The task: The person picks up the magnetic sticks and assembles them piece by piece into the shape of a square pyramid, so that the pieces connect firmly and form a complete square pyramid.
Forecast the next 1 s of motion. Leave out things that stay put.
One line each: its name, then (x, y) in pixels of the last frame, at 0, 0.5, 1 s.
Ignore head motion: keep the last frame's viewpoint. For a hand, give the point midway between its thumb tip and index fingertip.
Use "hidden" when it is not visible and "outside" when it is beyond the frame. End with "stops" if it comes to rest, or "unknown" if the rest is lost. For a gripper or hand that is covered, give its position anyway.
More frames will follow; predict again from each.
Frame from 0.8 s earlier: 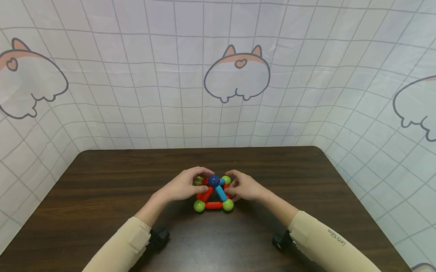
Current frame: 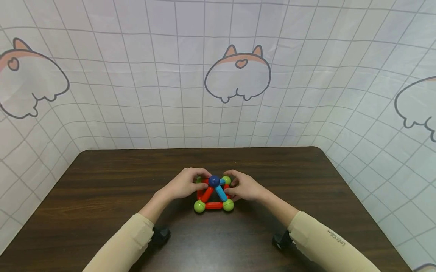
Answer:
left hand: (210, 181) (205, 185) (207, 195)

